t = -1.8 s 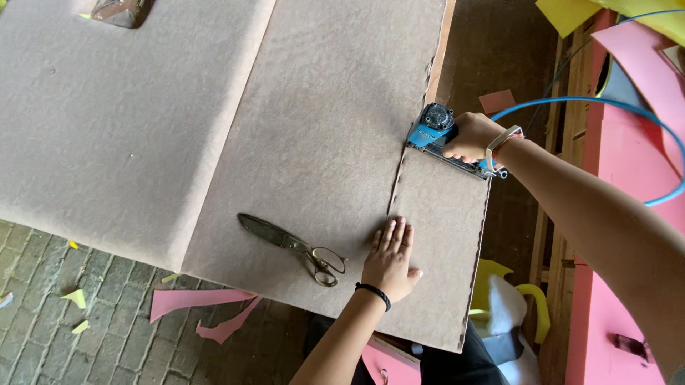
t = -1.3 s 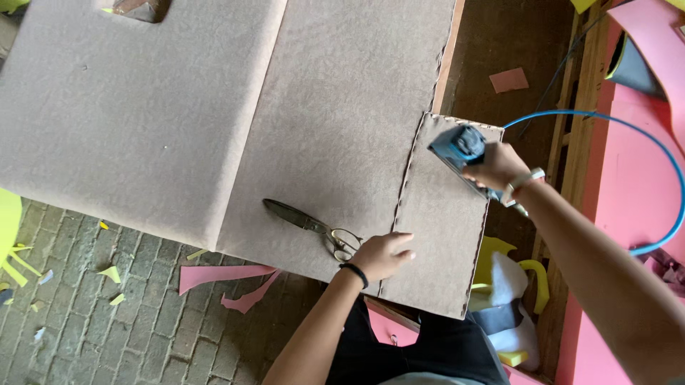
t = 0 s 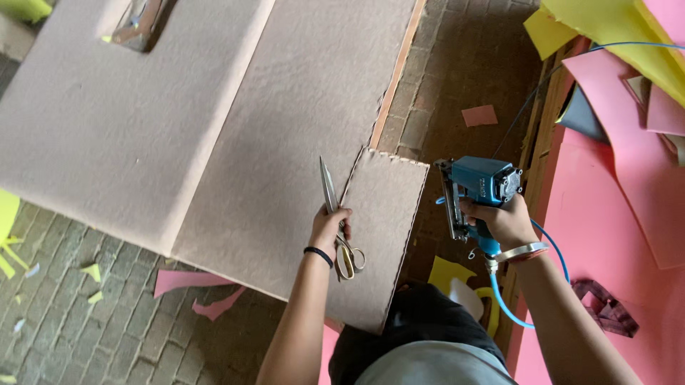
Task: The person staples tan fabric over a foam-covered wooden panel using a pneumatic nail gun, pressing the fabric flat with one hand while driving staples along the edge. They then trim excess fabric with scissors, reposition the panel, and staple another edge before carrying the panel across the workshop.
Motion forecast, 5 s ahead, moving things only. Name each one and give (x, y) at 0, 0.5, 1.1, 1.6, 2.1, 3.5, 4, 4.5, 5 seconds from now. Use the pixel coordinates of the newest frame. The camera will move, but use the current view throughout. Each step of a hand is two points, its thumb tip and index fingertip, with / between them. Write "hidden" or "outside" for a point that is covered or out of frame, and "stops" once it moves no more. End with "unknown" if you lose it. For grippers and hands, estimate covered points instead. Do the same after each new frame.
blue pneumatic staple gun: (478, 195) (595, 86) outside outside outside outside outside outside outside
large brass-handled scissors: (338, 222) (403, 198) (462, 113) (500, 1) outside outside outside outside outside
blue air hose: (524, 324) (488, 246) (439, 125) (456, 109) (454, 67) outside outside outside outside
left hand: (350, 211)/(342, 210) (413, 191)/(414, 196) (459, 99)/(461, 106) (500, 14)/(501, 10) outside outside outside outside outside
right hand: (465, 207)/(469, 199) (562, 99)/(568, 86) outside outside outside outside outside outside outside

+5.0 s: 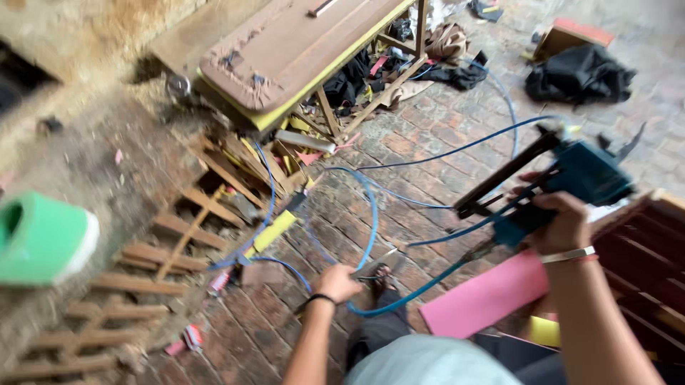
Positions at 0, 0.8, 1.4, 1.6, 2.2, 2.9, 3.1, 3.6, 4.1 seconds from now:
blue pneumatic staple gun: (551, 187) outside outside outside outside outside outside hidden hidden
large brass-handled scissors: (366, 271) (422, 75) outside outside (344, 9) outside outside hidden hidden
blue air hose: (364, 310) (441, 83) outside outside outside outside stops
left hand: (356, 285)/(354, 276) (414, 96)/(411, 100) (404, 17)/(397, 22) (385, 8)/(382, 14) (352, 25)/(332, 31) (335, 59)/(328, 71) (347, 100)/(342, 111) (393, 167)/(387, 176) (376, 236)/(374, 247)
right hand: (541, 197)/(528, 174) outside outside outside outside outside (328, 11)/(316, 7) (323, 90)/(309, 91) (280, 200)/(267, 210)

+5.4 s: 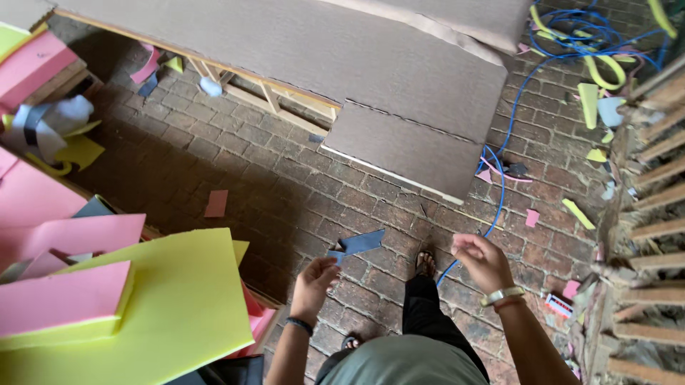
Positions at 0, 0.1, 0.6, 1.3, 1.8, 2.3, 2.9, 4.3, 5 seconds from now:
left hand: (333, 268)/(335, 260) (334, 256)/(336, 250) (352, 210)/(351, 208) (393, 170)/(367, 153) (416, 175)/(387, 162) (430, 183)/(411, 167) (449, 183)/(437, 177) (422, 167)/(394, 159) (379, 146)/(358, 136)
right hand: (454, 250)/(455, 238) (452, 223)/(453, 211) (422, 182)/(430, 147) (388, 156)/(378, 128) (409, 157)/(385, 139) (450, 160)/(430, 160) (457, 158)/(440, 159) (420, 156)/(400, 144) (385, 140)/(368, 130)

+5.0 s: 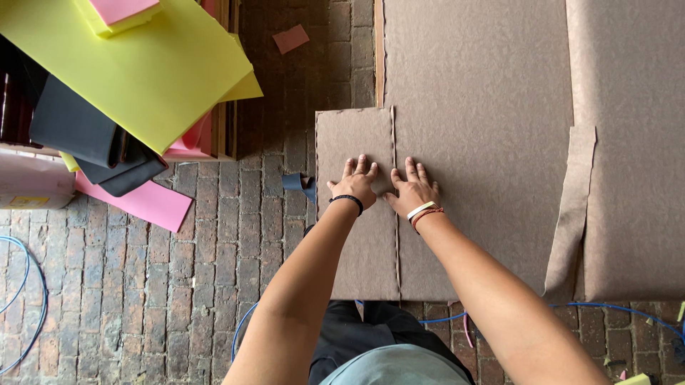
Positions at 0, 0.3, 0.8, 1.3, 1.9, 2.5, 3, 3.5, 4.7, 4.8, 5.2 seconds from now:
left hand: (371, 195)/(377, 165) (384, 174)/(383, 149) (384, 147)/(388, 117) (384, 149)/(389, 118) (351, 213)/(357, 186) (307, 261)/(310, 247) (219, 260)/(226, 246) (209, 224)/(218, 213) outside outside outside
right hand: (386, 198)/(393, 171) (385, 174)/(392, 149) (389, 135)/(389, 115) (391, 131)/(389, 102) (381, 190)/(385, 156) (393, 255)/(395, 240) (325, 231)/(328, 219) (346, 215)/(350, 206) (363, 7)/(378, 11) (373, 1)/(394, 4) outside

